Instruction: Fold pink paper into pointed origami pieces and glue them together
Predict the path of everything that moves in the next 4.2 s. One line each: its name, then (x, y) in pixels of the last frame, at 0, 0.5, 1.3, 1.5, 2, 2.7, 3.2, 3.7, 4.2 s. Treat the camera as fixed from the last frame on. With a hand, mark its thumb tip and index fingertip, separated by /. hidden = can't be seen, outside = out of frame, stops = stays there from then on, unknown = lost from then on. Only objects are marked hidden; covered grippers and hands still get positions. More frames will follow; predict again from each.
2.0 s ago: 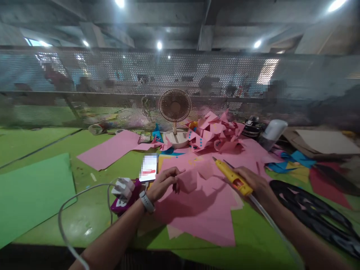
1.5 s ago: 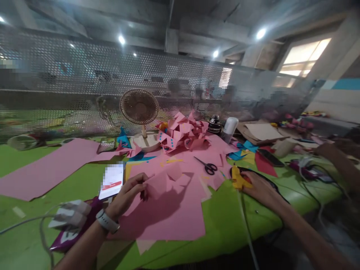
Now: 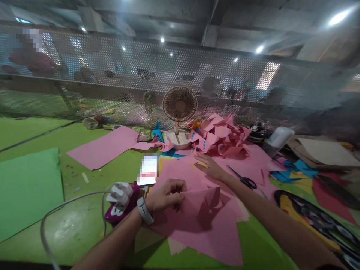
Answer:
folded pink origami piece: (201, 200) (204, 202) (203, 200) (203, 200) (202, 199) (203, 199) (202, 198) (205, 194) (208, 195)
left hand: (186, 200)/(181, 198) (188, 201)/(183, 200) (189, 201)/(183, 200) (189, 201)/(183, 200) (188, 202)/(183, 201) (188, 202)/(183, 201) (188, 203)/(183, 201) (190, 198)/(186, 197) (195, 198)/(188, 196)
right hand: (195, 165)/(193, 159) (213, 167)/(210, 168) (212, 171)/(211, 173) (207, 169)/(206, 169) (195, 164)/(194, 165) (193, 161)/(193, 162) (191, 160)/(190, 163) (210, 165)/(208, 167) (217, 167)/(216, 166)

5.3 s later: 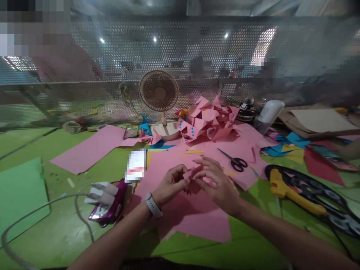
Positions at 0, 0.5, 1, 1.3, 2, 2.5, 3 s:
left hand: (194, 180)/(188, 179) (193, 182)/(187, 181) (192, 181)/(187, 181) (195, 182)/(189, 183) (196, 183)/(188, 185) (195, 183)/(187, 187) (190, 185)/(184, 186)

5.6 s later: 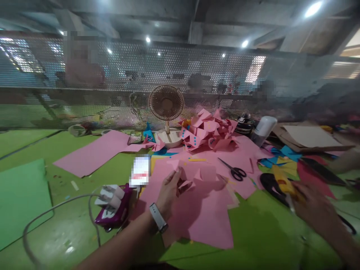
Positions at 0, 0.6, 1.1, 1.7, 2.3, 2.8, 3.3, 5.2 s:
yellow hot glue gun: (286, 186) (212, 177) (209, 178) (205, 186) (204, 188) (205, 188) (211, 178) hidden
folded pink origami piece: (197, 174) (188, 168) (186, 170) (184, 174) (184, 174) (183, 174) (184, 172) (172, 152)
left hand: (182, 170)/(184, 174) (181, 170)/(183, 171) (183, 170)/(186, 172) (184, 172)/(186, 176) (183, 172)/(185, 178) (182, 171)/(185, 176) (182, 171)/(185, 175) (162, 156)/(161, 160)
right hand: (287, 195)/(286, 185) (210, 189)/(207, 187) (210, 188)/(207, 189) (209, 193)/(204, 187) (210, 195)/(204, 185) (210, 194)/(204, 188) (210, 188)/(206, 186) unknown

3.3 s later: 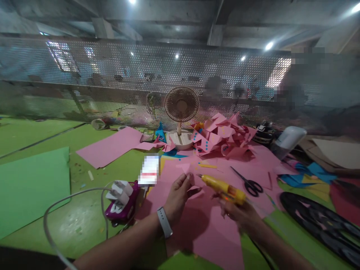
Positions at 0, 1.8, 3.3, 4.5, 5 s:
yellow hot glue gun: (224, 189) hidden (311, 224) stops
folded pink origami piece: (195, 177) (184, 155) (180, 154) (185, 163) (186, 164)
left hand: (193, 176)/(195, 181) (174, 158)/(172, 162) (171, 158)/(171, 162) (189, 173)/(180, 172) (191, 174)/(180, 166)

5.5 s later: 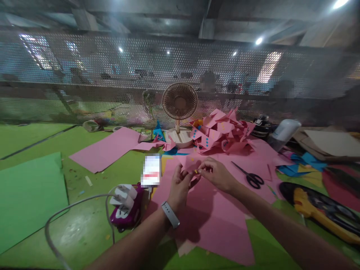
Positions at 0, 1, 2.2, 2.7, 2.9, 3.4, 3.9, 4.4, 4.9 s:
yellow hot glue gun: (314, 211) (314, 211) (314, 211) (314, 211) (314, 211) (314, 211) (314, 211) (314, 211) (303, 198)
folded pink origami piece: (190, 164) (190, 163) (195, 165) (194, 165) (194, 165) (201, 165) (197, 165) (192, 158) (197, 158)
left hand: (196, 171)/(186, 167) (196, 172)/(191, 170) (195, 170)/(191, 175) (196, 170)/(194, 172) (197, 171)/(196, 171) (199, 171)/(198, 177) (188, 166)/(186, 169) (186, 164)/(182, 165) (188, 164)/(184, 167)
right hand: (200, 170)/(199, 174) (199, 164)/(198, 167) (206, 164)/(204, 162) (204, 165)/(202, 151) (204, 166)/(202, 151) (214, 163)/(211, 148) (216, 159)/(215, 161) (231, 185)/(223, 176) (295, 202)/(291, 202)

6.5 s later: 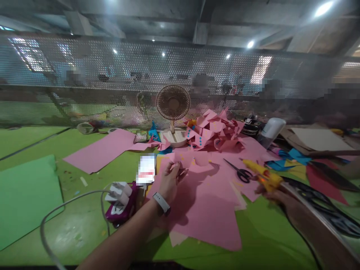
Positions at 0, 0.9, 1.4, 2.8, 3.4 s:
yellow hot glue gun: (264, 175) (207, 172) (206, 173) hidden hidden
right hand: (266, 191)/(258, 184) (207, 182)/(204, 184) (205, 183)/(204, 185) unknown

